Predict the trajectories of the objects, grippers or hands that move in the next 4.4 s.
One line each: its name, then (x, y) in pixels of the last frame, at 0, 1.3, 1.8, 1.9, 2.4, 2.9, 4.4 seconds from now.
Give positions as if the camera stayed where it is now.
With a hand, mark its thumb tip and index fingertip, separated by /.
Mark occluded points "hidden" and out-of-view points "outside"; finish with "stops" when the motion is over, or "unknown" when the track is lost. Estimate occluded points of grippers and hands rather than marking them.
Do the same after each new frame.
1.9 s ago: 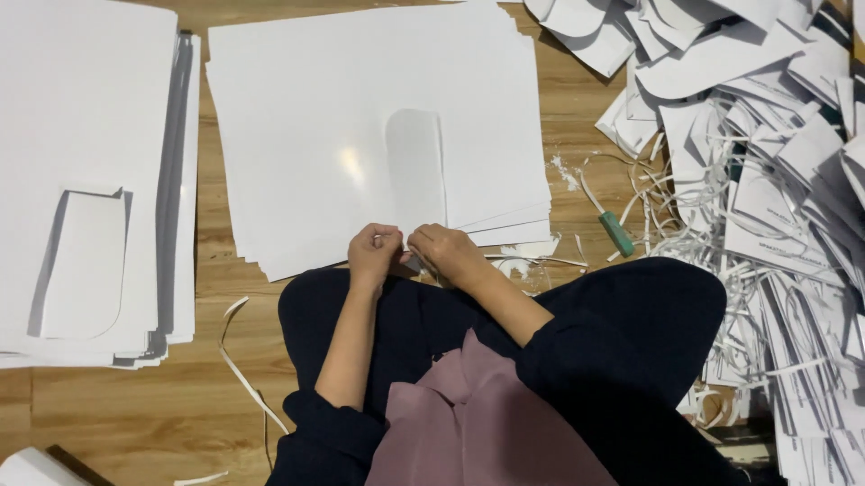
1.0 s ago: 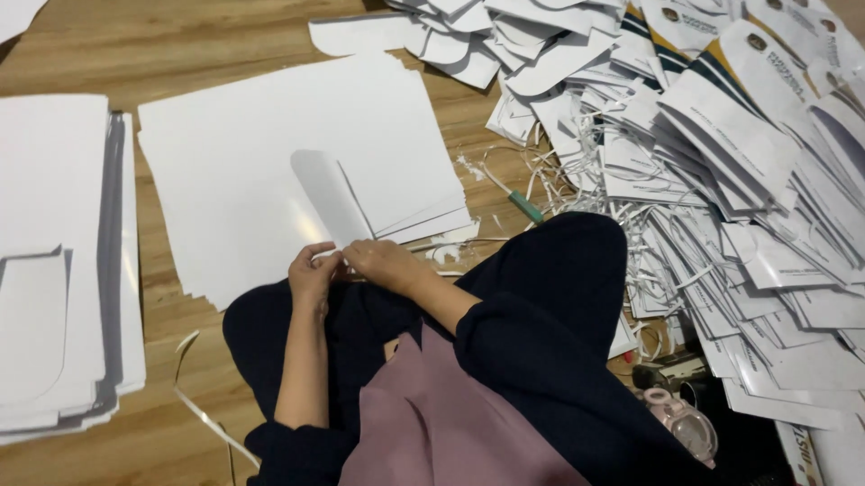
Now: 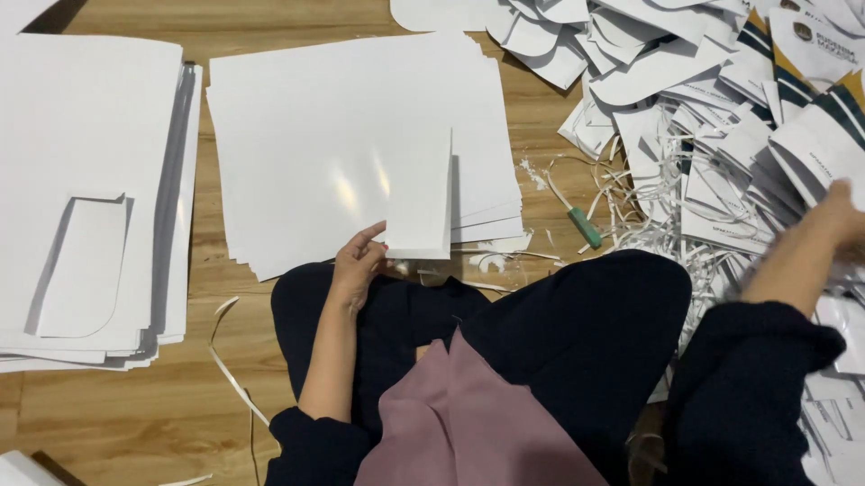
white paper pocket with rounded corner: (416, 189) (447, 154) (427, 173) (426, 175) (431, 178) (432, 182) (441, 181)
left hand: (386, 248)/(385, 226) (383, 189)/(367, 178) (376, 202)/(370, 201) (377, 206)/(367, 200) (380, 206)/(372, 203) (382, 212)/(375, 208) (399, 183)/(392, 145)
right hand: (797, 221)/(856, 201) (518, 162)/(520, 165) (495, 176)/(499, 178) (495, 177)/(499, 176) (499, 183)/(499, 181) (499, 188)/(500, 186) (491, 192)/(503, 189)

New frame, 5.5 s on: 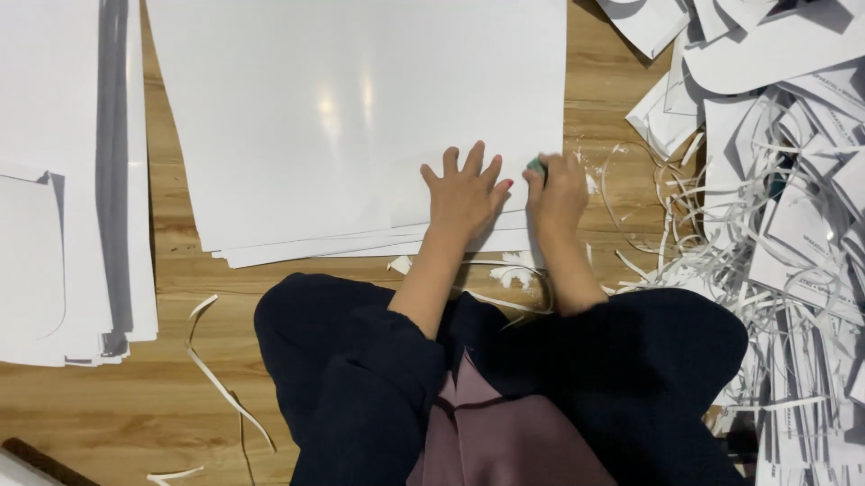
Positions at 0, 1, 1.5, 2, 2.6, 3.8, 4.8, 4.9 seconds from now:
white paper pocket with rounded corner: (457, 188) (457, 188) (521, 195) hidden hidden hidden hidden hidden
large white folder sheet with printed cover: (362, 105) (379, 124) (390, 128) (409, 109) (409, 123) (410, 133) hidden hidden
small green tool: (538, 170) (637, 269) stops
white paper pocket with rounded corner: (27, 257) (27, 257) (27, 257) (27, 257) (27, 257) (27, 257) (27, 257) (85, 258)
left hand: (509, 182)/(497, 164) (251, 224)/(220, 216) (276, 209)/(263, 206) (332, 202)/(330, 196) (338, 208)/(332, 203) (412, 241)/(422, 185) (112, 258)/(39, 252) (109, 274)/(45, 267)
right hand: (525, 176)/(538, 167) (516, 225)/(548, 207) (596, 213)/(612, 211) (416, 210)/(445, 152) (424, 203)/(446, 154) (454, 182)/(477, 138) (681, 234)/(689, 213) (674, 245)/(678, 223)

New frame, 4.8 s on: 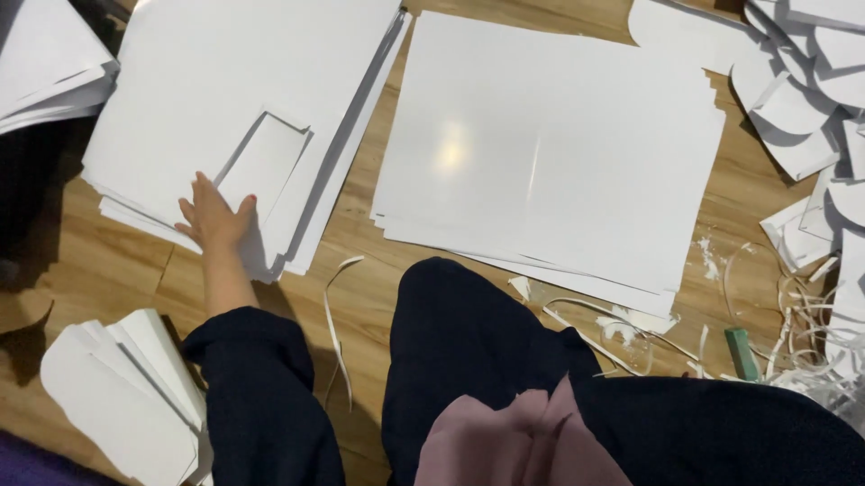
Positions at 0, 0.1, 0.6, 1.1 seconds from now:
white paper pocket with rounded corner: (261, 178) (257, 192) (543, 256) (574, 223)
left hand: (253, 200)/(202, 176) (246, 213)/(201, 191) (510, 192)/(532, 192) (529, 267)/(526, 268)
right hand: (793, 340)/(808, 322) (785, 349)/(796, 329) (576, 285)/(581, 278) (562, 288)/(576, 277)

